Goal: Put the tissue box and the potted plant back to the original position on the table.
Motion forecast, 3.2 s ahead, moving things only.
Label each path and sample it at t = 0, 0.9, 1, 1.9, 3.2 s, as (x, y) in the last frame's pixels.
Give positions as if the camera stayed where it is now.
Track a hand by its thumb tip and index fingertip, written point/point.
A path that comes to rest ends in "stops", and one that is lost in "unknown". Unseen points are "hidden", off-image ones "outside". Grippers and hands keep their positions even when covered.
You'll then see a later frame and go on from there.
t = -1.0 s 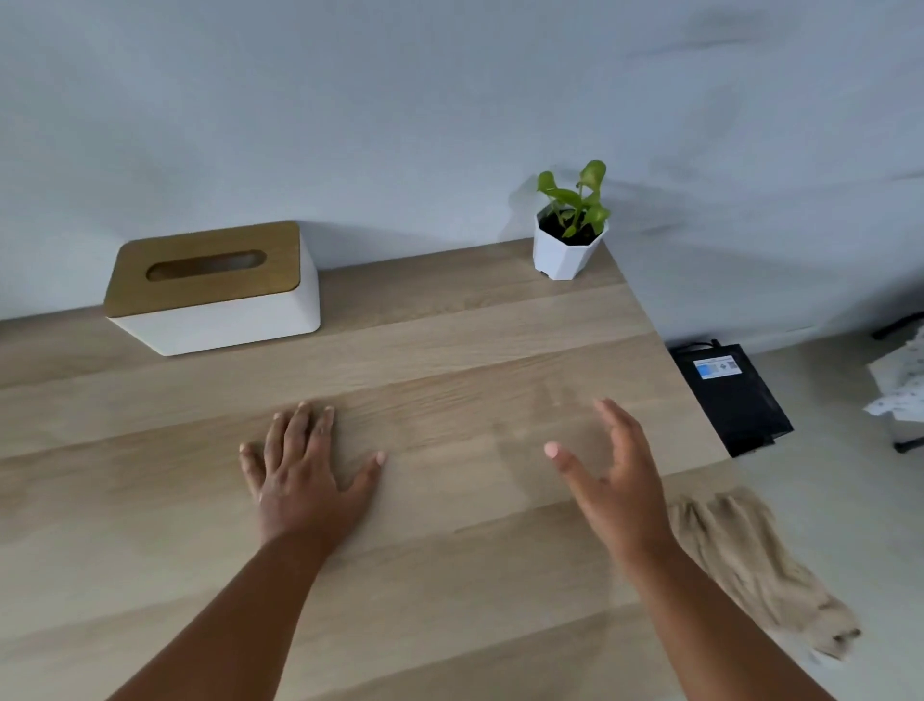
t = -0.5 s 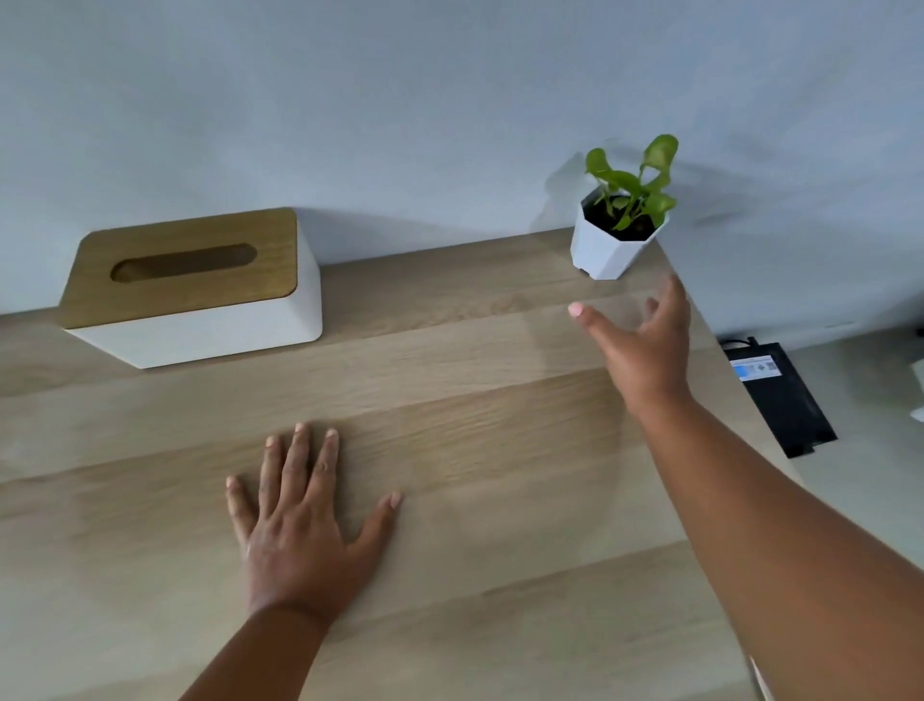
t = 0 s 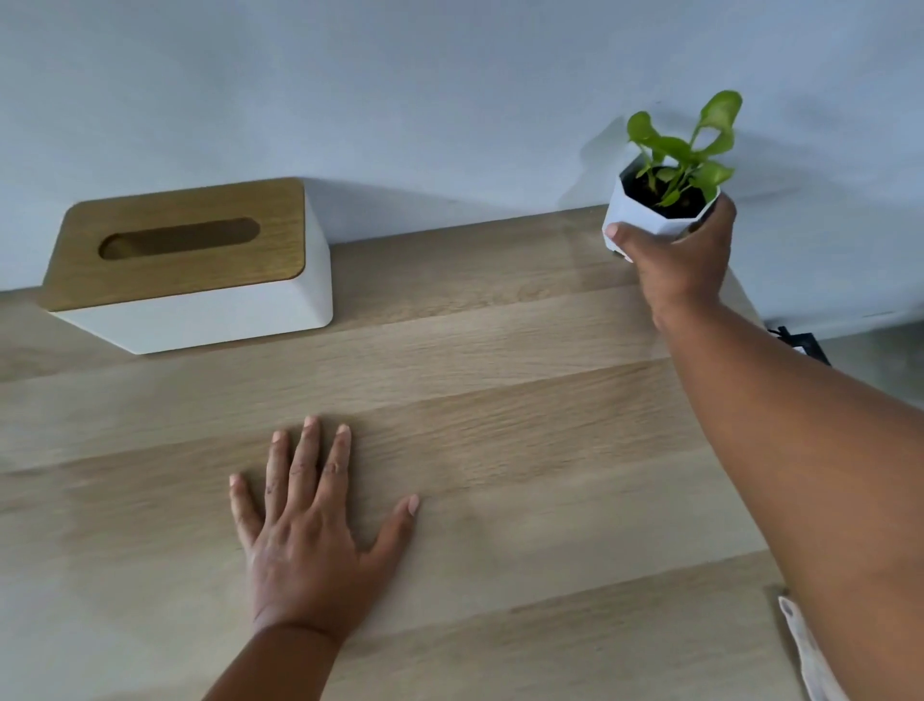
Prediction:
small green plant in white pot: (661, 204) (591, 210) (571, 209) (406, 235) (366, 241)
right hand: (611, 227)/(686, 192) (558, 229)/(629, 187) (540, 231)/(612, 185) (385, 267)/(448, 206) (359, 290)/(417, 223)

